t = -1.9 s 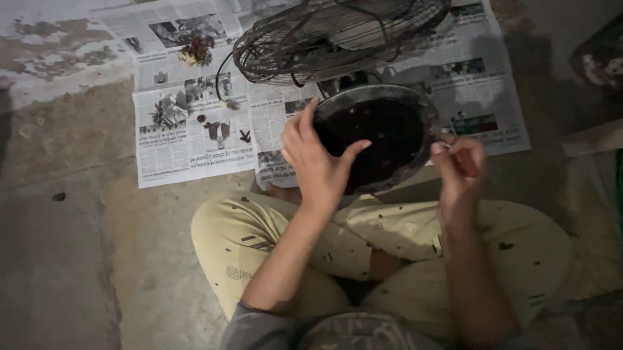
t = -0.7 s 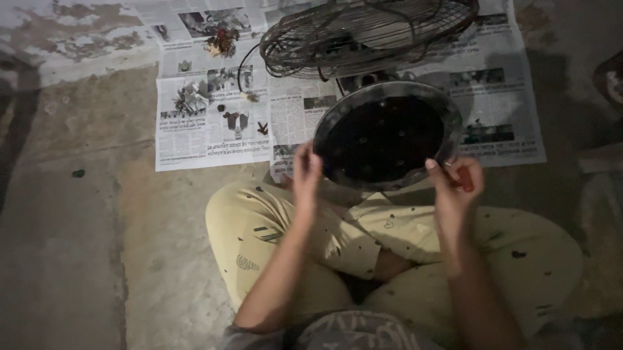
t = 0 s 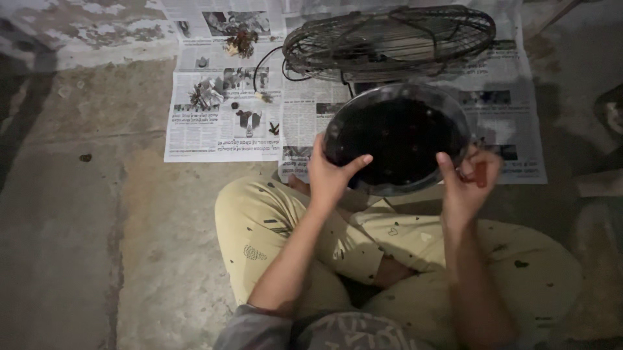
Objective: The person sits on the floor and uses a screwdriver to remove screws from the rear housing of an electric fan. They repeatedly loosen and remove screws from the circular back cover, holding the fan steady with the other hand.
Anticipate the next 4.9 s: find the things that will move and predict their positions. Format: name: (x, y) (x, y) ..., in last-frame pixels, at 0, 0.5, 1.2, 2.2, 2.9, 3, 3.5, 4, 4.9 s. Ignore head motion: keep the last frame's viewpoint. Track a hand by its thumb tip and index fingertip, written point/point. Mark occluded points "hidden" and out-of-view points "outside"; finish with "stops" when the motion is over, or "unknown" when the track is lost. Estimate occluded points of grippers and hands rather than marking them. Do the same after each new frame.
black electric table fan with wire cage: (389, 87) (389, 80) (392, 88) (394, 83) (400, 81) (398, 78) (405, 76) (401, 76) (393, 87)
red-handled screwdriver: (480, 171) (456, 176) (486, 143) (502, 112) (504, 135) (496, 142) (511, 140) (498, 135) hidden
left hand: (369, 156)/(338, 133) (371, 139)/(348, 90) (379, 164)/(357, 149) (358, 139)/(312, 101) (383, 128)/(367, 118) (377, 129)/(363, 121) (378, 149)/(360, 138) (385, 127)/(371, 119) (378, 147)/(364, 131)
right hand: (440, 160)/(468, 162) (429, 168)/(450, 176) (446, 145)/(476, 147) (436, 138)/(461, 103) (446, 134)/(473, 123) (441, 148)/(462, 129) (449, 133)/(471, 122) (442, 147)/(461, 120) (423, 166)/(435, 152)

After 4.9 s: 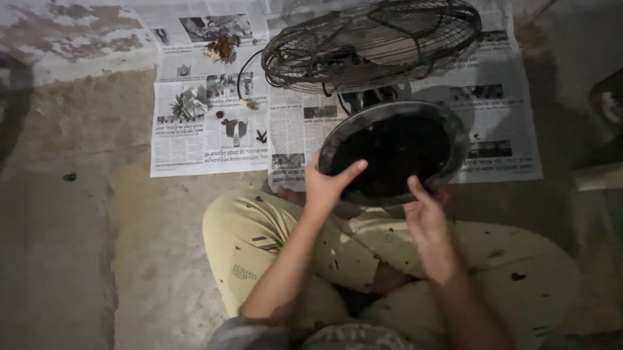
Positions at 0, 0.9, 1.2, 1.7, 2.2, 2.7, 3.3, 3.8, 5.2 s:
red-handled screwdriver: hidden (467, 185) (532, 147) (512, 141) (489, 135) stops
left hand: (362, 164)/(348, 147) (362, 161)/(349, 145) (352, 161)/(339, 150) (354, 164)/(337, 152) (356, 165)/(341, 154) (367, 160)/(353, 148) (364, 143)/(352, 133) (363, 150)/(351, 138) (364, 153)/(353, 132)
right hand: (412, 178)/(423, 162) (421, 177)/(445, 158) (573, 130)/(531, 137) (497, 147)/(503, 135) (482, 132)/(480, 128) (490, 119)/(493, 114) (405, 137)/(412, 127) (384, 126)/(390, 117) (382, 128)/(386, 121)

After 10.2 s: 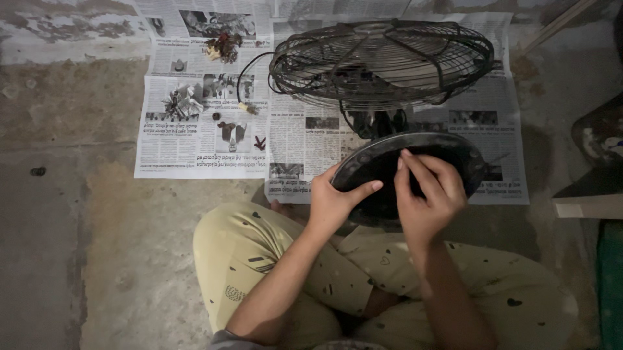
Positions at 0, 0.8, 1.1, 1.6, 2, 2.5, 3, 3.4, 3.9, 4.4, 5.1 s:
black electric table fan with wire cage: (385, 124) (383, 123) (384, 123) (383, 123) (383, 123) (383, 122) (381, 122) (382, 122) (385, 121) (394, 115) (410, 116)
right hand: (403, 159)/(406, 152) (404, 157)/(409, 150) (403, 157)/(409, 151) (401, 156)/(410, 153) (402, 157)/(407, 150) (404, 156)/(407, 149) (399, 155)/(409, 152) (399, 155)/(407, 150) (455, 162)/(465, 158) (492, 173)/(485, 174) (497, 155)/(501, 145)

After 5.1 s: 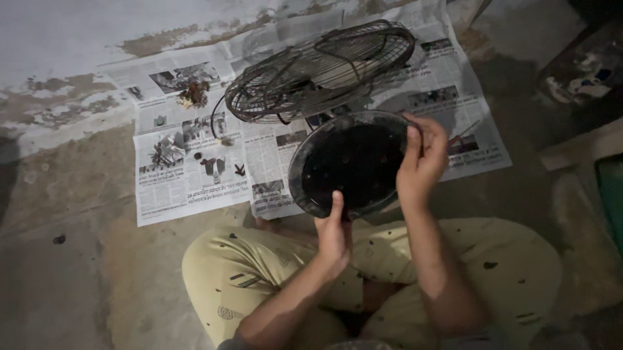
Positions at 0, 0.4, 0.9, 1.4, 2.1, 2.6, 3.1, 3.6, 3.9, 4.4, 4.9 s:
left hand: (337, 195)/(329, 179) (334, 190)/(329, 178) (329, 187)/(279, 179) (350, 155)/(331, 119) (344, 151)/(324, 121) (374, 182)/(356, 132) stops
right hand: (414, 131)/(416, 122) (407, 140)/(410, 139) (394, 139)/(396, 136) (394, 138)/(396, 134) (391, 141)/(394, 134) (390, 139)/(395, 133) (395, 141)/(399, 133) (394, 140)/(396, 132) (391, 140)/(396, 136) stops

